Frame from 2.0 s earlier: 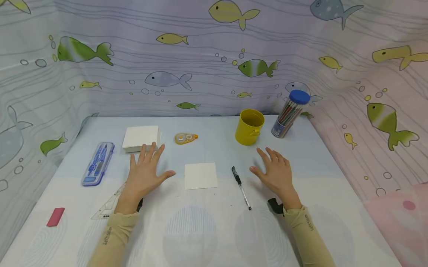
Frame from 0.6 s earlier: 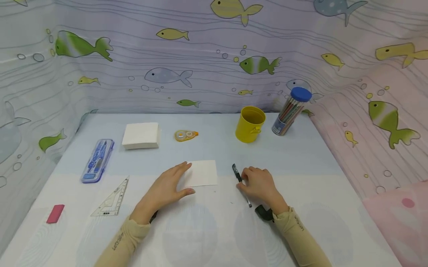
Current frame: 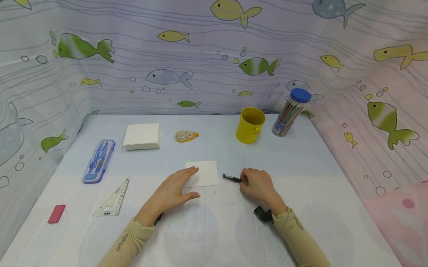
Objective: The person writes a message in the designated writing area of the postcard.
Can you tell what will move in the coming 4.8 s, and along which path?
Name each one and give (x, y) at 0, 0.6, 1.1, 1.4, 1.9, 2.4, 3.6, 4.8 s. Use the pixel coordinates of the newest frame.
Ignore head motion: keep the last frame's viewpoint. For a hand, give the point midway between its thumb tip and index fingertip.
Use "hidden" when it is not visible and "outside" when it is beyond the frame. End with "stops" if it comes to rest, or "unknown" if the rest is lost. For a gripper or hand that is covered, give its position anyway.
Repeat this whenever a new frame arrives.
black and clear gel pen: (246, 182) (239, 183) (230, 187) (228, 188) (227, 187) (227, 187) (257, 162) (253, 167)
clear pen cap with black clip: (229, 177) (221, 181) (212, 190) (209, 190) (207, 187) (206, 187) (159, 157) (156, 168)
left hand: (194, 183) (195, 183) (196, 185) (203, 185) (205, 186) (205, 188) (153, 155) (152, 167)
right hand: (239, 183) (232, 185) (222, 190) (219, 190) (218, 189) (216, 189) (249, 161) (243, 165)

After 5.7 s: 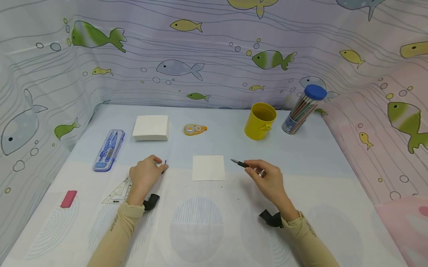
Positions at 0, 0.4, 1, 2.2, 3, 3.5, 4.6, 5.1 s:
black and clear gel pen: (253, 169) (250, 169) (243, 173) (239, 181) (245, 170) (241, 162) (226, 157) (225, 156)
white postcard: (209, 168) (209, 168) (209, 168) (209, 168) (211, 170) hidden (215, 177) (214, 177)
left hand: (159, 164) (159, 164) (172, 166) (192, 169) (198, 171) unknown
right hand: (242, 167) (240, 167) (232, 171) (228, 176) (227, 164) (223, 161) (208, 158) (207, 159)

